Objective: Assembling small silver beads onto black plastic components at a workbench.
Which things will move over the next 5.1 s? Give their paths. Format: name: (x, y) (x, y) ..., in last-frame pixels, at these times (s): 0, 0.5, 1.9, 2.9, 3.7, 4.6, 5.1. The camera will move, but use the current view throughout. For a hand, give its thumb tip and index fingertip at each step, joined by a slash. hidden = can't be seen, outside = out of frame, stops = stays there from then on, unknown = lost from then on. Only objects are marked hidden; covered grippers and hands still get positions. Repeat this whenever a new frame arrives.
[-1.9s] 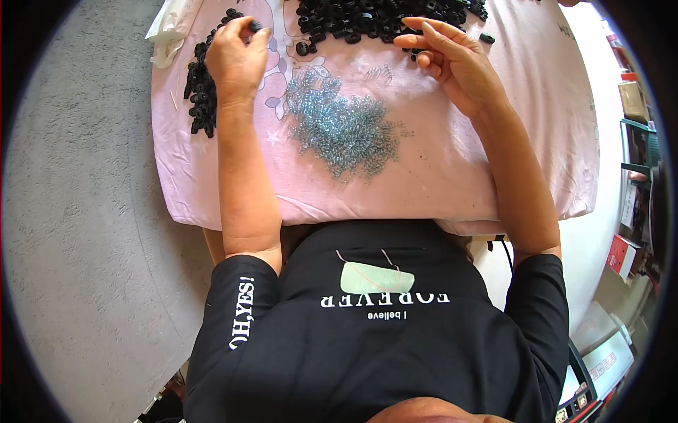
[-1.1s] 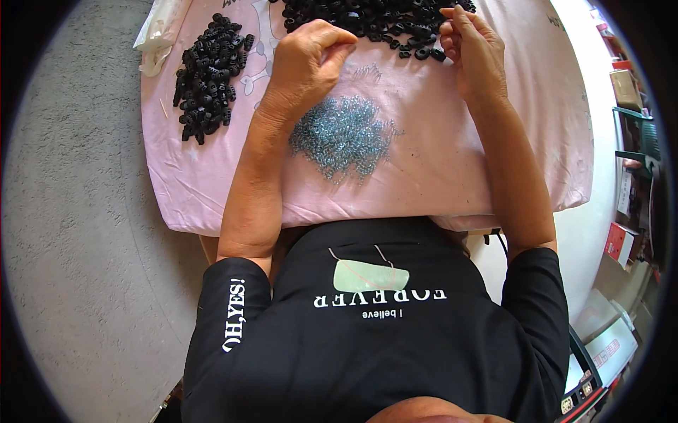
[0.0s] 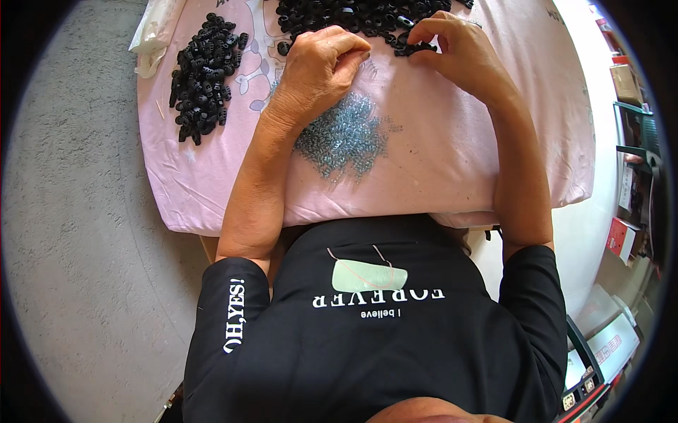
black plastic clip half: (415, 47) (410, 23) (377, 44) (402, 14) (398, 15) (387, 30) (387, 31)
black plastic clip half: hidden hidden hidden hidden (386, 59) (375, 30) (380, 33)
left hand: (365, 55)/(367, 48) (358, 57)/(359, 50) (372, 51)/(364, 43) (369, 61)/(375, 52) (382, 63)/(385, 50) (376, 35)/(373, 29) (375, 39)/(377, 32)
right hand: (419, 54)/(416, 40) (413, 27)/(412, 20) (387, 44)/(373, 39) (419, 17)/(405, 8) (414, 16)/(401, 8) (405, 28)/(386, 19) (401, 31)/(383, 20)

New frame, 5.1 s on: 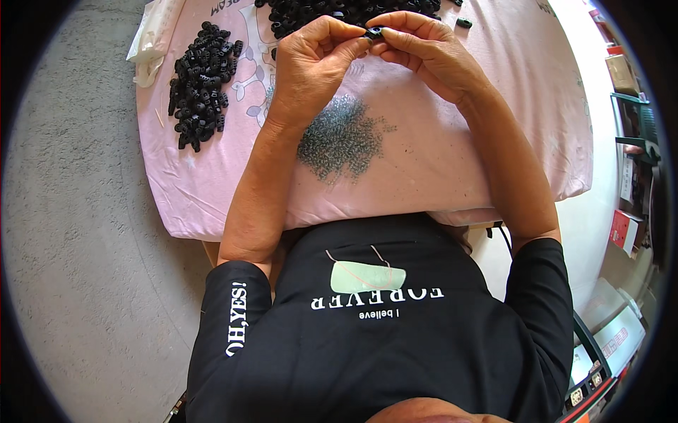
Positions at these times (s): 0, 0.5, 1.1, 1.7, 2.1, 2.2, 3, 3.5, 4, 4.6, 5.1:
black plastic clip half: (376, 33) (374, 38) (373, 34) (371, 35) (368, 37) (368, 39) (369, 47) (365, 45) (369, 44) (379, 42) (375, 46)
black plastic clip half: (370, 35) (370, 39) (369, 36) (368, 37) (365, 39) (365, 40) (366, 48) (362, 47) (367, 45) (378, 44) (376, 49)
left hand: (365, 41)/(366, 34) (365, 45)/(367, 41) (365, 41)/(367, 29) (361, 38)/(363, 28) (355, 40)/(356, 31) (356, 42)/(357, 35) (357, 48)/(363, 46) (353, 46)/(357, 46) (357, 47)/(359, 48) (378, 58)/(365, 43) (388, 67)/(377, 32)
right hand: (390, 31)/(373, 22) (387, 35)/(371, 27) (391, 31)/(372, 25) (387, 33)/(368, 24) (384, 34)/(365, 28) (383, 35)/(364, 29) (380, 42)/(367, 39) (375, 45)/(365, 41) (381, 41)/(367, 36) (385, 32)/(367, 36) (383, 28)/(364, 29)

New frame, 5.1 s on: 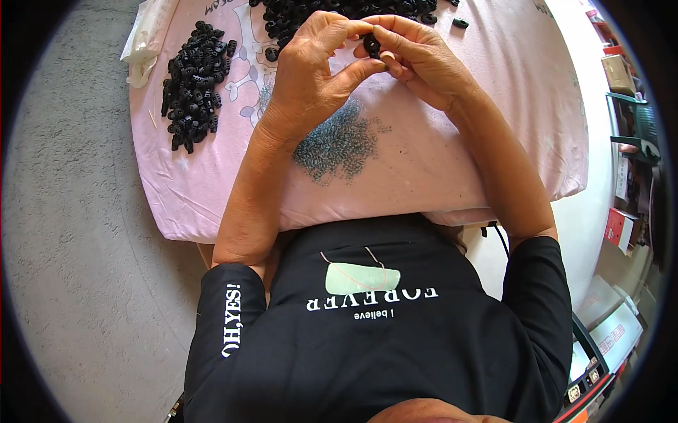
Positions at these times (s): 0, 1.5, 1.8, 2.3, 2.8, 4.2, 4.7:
black plastic clip half: (371, 45) (339, 30) (299, 24) (290, 21) (195, 49) hidden hidden
black plastic clip half: (372, 49) (339, 32) (299, 26) (290, 23) (195, 51) hidden hidden
black plastic clip half: hidden hidden hidden hidden hidden (375, 46) (383, 32)
left hand: (384, 67)/(373, 31) (347, 41)/(338, 21) (312, 32)/(301, 14) (302, 26)/(288, 12) (202, 47)/(189, 41) (347, 53)/(350, 43) (362, 63)/(365, 55)
right hand: (380, 28)/(360, 28) (395, 12)/(375, 10) (419, 0)/(405, 3) (411, 7)/(396, 5) (409, 20)/(410, 19) (379, 52)/(373, 32) (384, 41)/(374, 23)

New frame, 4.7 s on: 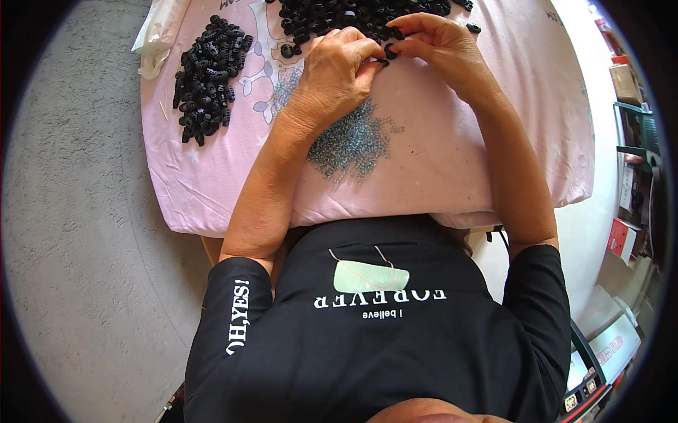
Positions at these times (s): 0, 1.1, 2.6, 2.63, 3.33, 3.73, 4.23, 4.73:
black plastic clip half: (397, 34) (384, 46) (395, 35) (395, 35) (387, 43) stops
black plastic clip half: (383, 61) (383, 61) (379, 64) (377, 61) (377, 45) (379, 45) (379, 42) (386, 42)
left hand: (376, 64)/(379, 56) (360, 49)/(357, 44) (376, 63)/(377, 53) (375, 62)/(375, 52) (378, 51)/(377, 44) (376, 50)/(376, 44) (373, 45)/(375, 37) (373, 46)/(377, 37)
right hand: (398, 43)/(388, 25) (391, 52)/(378, 39) (408, 31)/(393, 22) (407, 32)/(392, 23) (397, 38)/(383, 34) (397, 39)/(383, 34) (398, 37)/(382, 32) (402, 34)/(382, 31)

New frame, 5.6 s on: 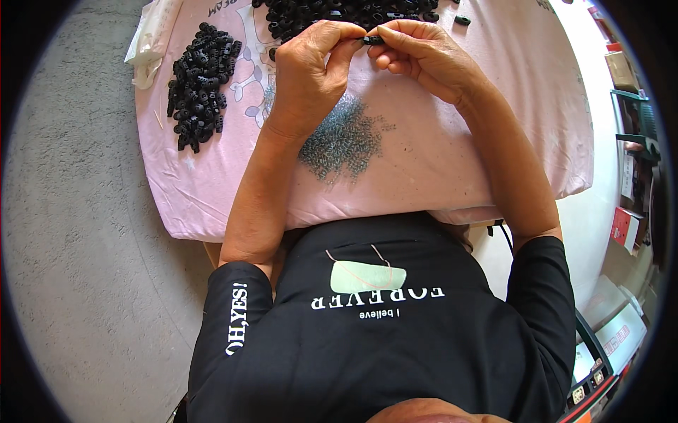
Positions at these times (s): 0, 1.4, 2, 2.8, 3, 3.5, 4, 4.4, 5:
left hand: (356, 41)/(361, 34) (371, 50)/(366, 36) (379, 60)/(371, 34) (376, 57)/(376, 31) (373, 55)/(374, 30) (378, 57)/(375, 28) (373, 54)/(370, 32) (376, 54)/(374, 29) (365, 44)/(360, 24)

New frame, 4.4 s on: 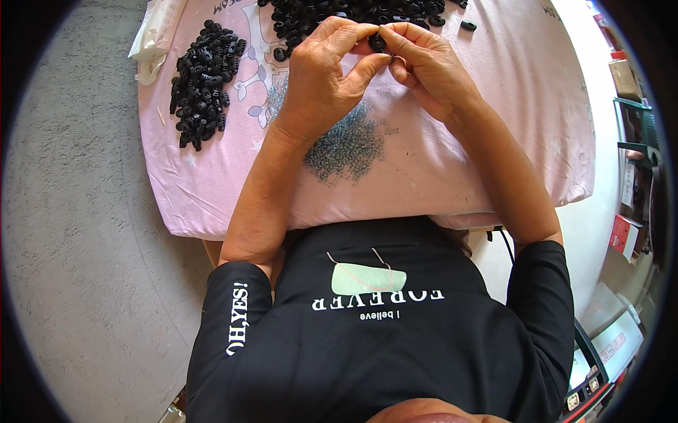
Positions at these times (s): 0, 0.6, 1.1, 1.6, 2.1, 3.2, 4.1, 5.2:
black plastic clip half: (377, 42) (368, 40) (208, 51) hidden hidden hidden hidden hidden
black plastic clip half: (376, 44) (366, 41) (208, 53) hidden hidden hidden hidden hidden
black plastic clip half: hidden hidden (385, 51) (385, 50) (384, 48) (375, 49) stops
left hand: (381, 58)/(380, 32) (370, 47)/(366, 27) (225, 44)/(210, 35) (348, 42)/(358, 32) (359, 50)/(363, 43) (361, 43)/(364, 35) (361, 45)/(364, 39) (358, 45)/(358, 42)
right hand: (388, 29)/(377, 35) (382, 33)/(372, 40) (396, 26)/(397, 26) (385, 58)/(383, 38) (389, 55)/(383, 40) (378, 55)/(368, 34) (378, 49)/(370, 43) (373, 48)/(365, 44)

